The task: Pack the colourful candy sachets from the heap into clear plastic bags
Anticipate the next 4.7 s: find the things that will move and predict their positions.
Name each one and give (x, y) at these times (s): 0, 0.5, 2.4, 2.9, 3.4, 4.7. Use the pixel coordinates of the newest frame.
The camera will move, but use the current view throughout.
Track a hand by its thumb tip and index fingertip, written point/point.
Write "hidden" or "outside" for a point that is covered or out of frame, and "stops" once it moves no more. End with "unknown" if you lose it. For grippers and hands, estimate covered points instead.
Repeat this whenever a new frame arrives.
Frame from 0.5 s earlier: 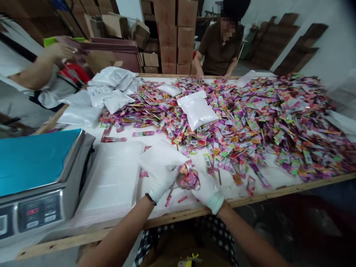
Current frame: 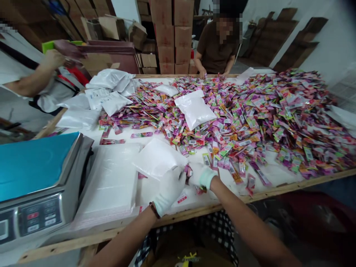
white plastic bag: (159, 158) (163, 156) (173, 145) (181, 133) (160, 130) (169, 160)
bunch of colourful candy sachets: hidden hidden hidden (198, 115) (160, 131) hidden
left hand: (183, 171)/(186, 175) (183, 169)/(186, 164) (176, 128)/(174, 137) (178, 114)/(172, 122) (155, 109)/(155, 115) (183, 166)/(183, 160)

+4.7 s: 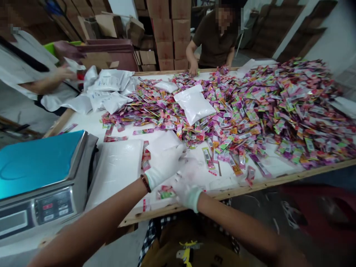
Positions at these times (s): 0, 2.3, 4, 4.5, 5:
white plastic bag: (170, 154) (178, 161) (177, 153) (135, 99) (115, 96)
left hand: (183, 159)/(184, 154) (187, 160)/(190, 153) (167, 169)/(164, 168) (123, 102)/(134, 100) (192, 155)/(190, 143)

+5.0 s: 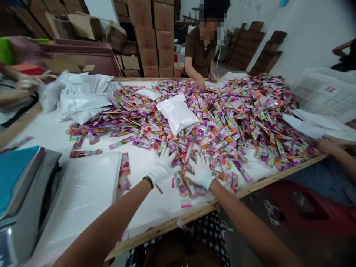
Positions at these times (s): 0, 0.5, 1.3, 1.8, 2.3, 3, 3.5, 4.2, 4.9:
bunch of colourful candy sachets: hidden hidden (177, 164) (174, 161) (178, 160) (174, 163) (184, 180) (185, 189) (185, 185)
bunch of pink candy sachets: hidden hidden (152, 163) (154, 163) (156, 164) (153, 166) (162, 199) (151, 169) (151, 169)
left hand: (178, 166)/(175, 153) (153, 170)/(154, 164) (151, 168)/(151, 161) unknown
right hand: (185, 173)/(189, 159) (207, 162)/(202, 159) (184, 165)/(175, 159) (175, 162)/(177, 158) (179, 164)/(177, 159) (179, 165)/(171, 158) (189, 179)/(182, 170) (191, 200)/(191, 190) (190, 191)/(183, 179)

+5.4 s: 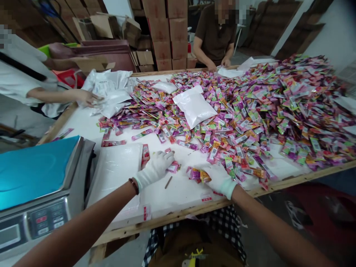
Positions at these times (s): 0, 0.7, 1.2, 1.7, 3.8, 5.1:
white plastic bag: (116, 178) (116, 178) (116, 178) (116, 178) hidden (164, 150)
bunch of colourful candy sachets: (198, 175) (185, 158) (198, 158) (203, 154) (186, 170) hidden
bunch of pink candy sachets: (173, 166) (161, 144) (167, 160) (168, 149) hidden hidden
left hand: (167, 165)/(174, 162) (153, 143)/(160, 140) (160, 155)/(164, 155) (164, 146)/(166, 148) unknown
right hand: (206, 181)/(200, 171) (188, 163)/(186, 152) (203, 162)/(199, 155) (210, 153)/(205, 150) (184, 184)/(183, 170) unknown

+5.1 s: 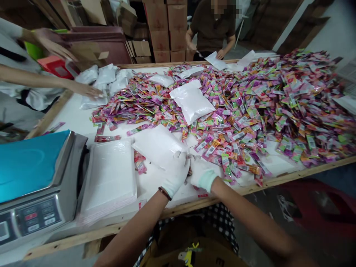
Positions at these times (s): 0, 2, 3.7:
white plastic bag: (159, 147) (178, 138) (122, 130)
bunch of colourful candy sachets: hidden (200, 125) (121, 134)
left hand: (187, 160)/(187, 159) (179, 115)/(171, 124) (97, 112)/(107, 111)

